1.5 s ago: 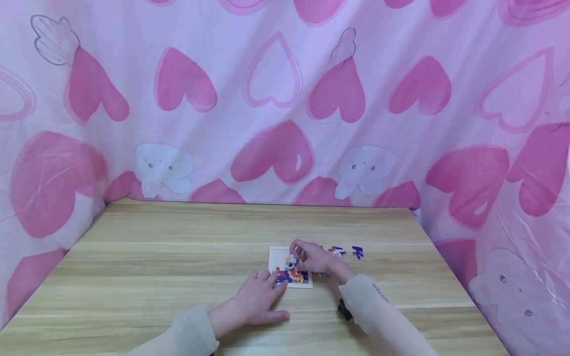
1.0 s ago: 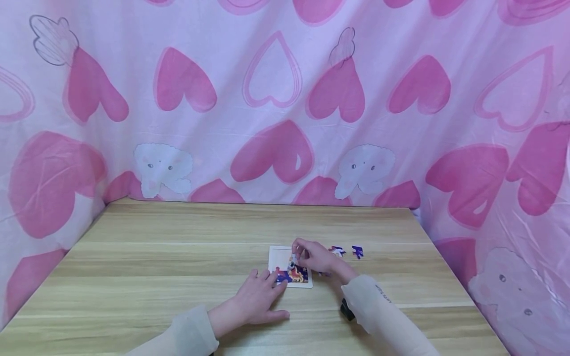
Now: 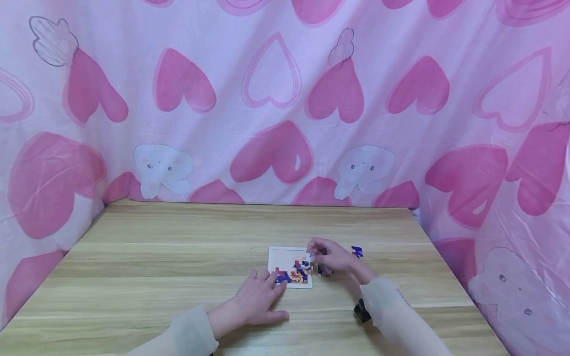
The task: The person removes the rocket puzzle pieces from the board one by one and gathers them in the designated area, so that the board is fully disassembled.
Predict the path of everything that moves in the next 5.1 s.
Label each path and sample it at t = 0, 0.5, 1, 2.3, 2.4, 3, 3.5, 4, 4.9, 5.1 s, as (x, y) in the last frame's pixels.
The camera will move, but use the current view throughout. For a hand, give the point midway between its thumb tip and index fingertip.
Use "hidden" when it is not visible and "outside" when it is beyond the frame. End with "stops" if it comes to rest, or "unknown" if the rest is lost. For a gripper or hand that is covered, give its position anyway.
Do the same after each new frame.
white astronaut puzzle piece: (306, 263) (322, 263) (341, 268) stops
right hand: (312, 258) (328, 260) (345, 263) (339, 262) (335, 262) (315, 265) (303, 267) stops

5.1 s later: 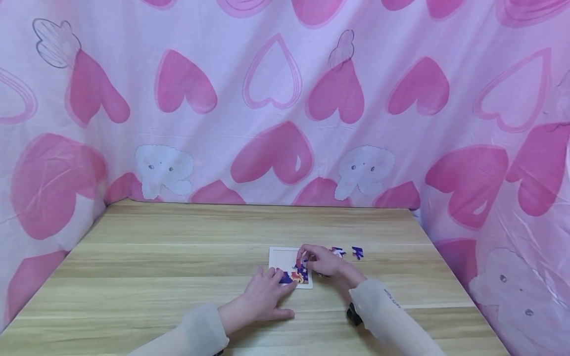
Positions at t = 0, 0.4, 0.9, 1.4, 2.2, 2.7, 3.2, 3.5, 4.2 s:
red and purple edge puzzle piece: (302, 265) (302, 263) (311, 262) (326, 263) (349, 263) (362, 267) stops
right hand: (303, 265) (304, 264) (312, 261) (328, 261) (353, 264) (365, 267) (367, 268) (369, 267) (351, 263)

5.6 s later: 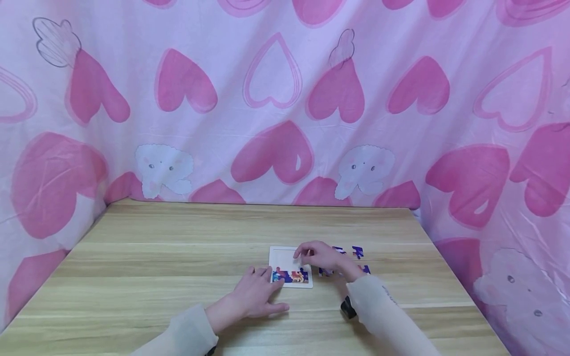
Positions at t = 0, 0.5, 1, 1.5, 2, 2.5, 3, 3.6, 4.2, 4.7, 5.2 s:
blue and red corner puzzle piece: (277, 276) (277, 276) (277, 276) (277, 276) (277, 276) (278, 276) (278, 276) (278, 275) (289, 271) (309, 274) (324, 285)
right hand: (298, 261) (285, 265) (281, 267) (280, 269) (280, 270) (281, 270) (281, 269) (280, 270) (291, 264) (312, 269) (327, 279)

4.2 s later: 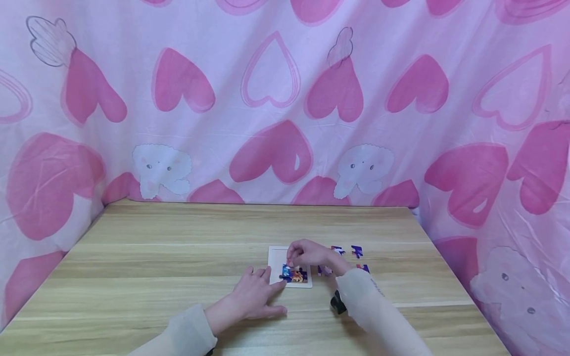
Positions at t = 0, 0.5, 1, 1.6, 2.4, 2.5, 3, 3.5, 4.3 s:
blue and red corner puzzle piece: (288, 271) (308, 274) (323, 285) (327, 292) stops
right hand: (290, 264) (311, 269) (326, 279) (328, 281) (302, 275) (301, 276) (297, 276) stops

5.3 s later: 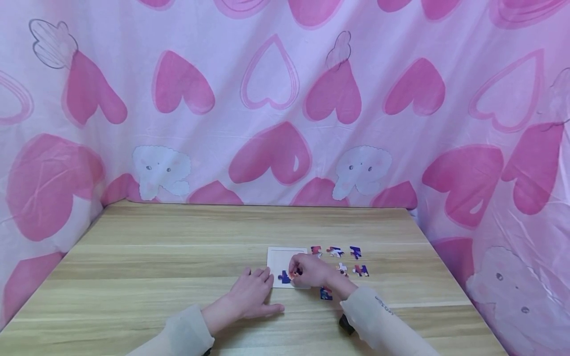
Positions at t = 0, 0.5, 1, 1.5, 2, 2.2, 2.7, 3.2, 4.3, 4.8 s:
purple and orange edge puzzle piece: (286, 277) (289, 272) (297, 269) (316, 268) (325, 271) (330, 276) (344, 289) stops
right hand: (291, 281) (291, 279) (299, 273) (319, 270) (330, 272) (336, 277) (351, 291) (355, 294) (324, 277) (306, 276)

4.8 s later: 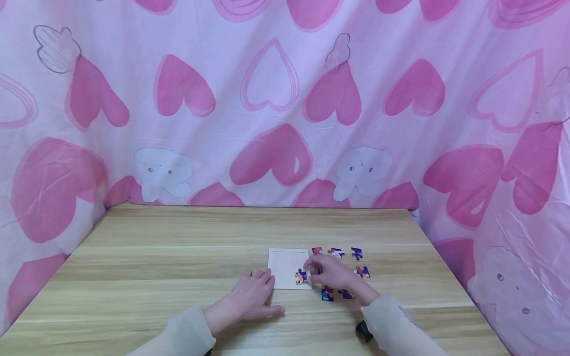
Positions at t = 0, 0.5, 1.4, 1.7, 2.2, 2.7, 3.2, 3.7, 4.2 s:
orange and purple corner puzzle piece: (301, 277) (302, 277) (302, 278) (302, 278) (306, 270) (313, 272) (330, 279) (350, 286) (366, 291)
right hand: (307, 277) (302, 279) (303, 280) (302, 280) (304, 274) (313, 273) (331, 274) (350, 279) (365, 284)

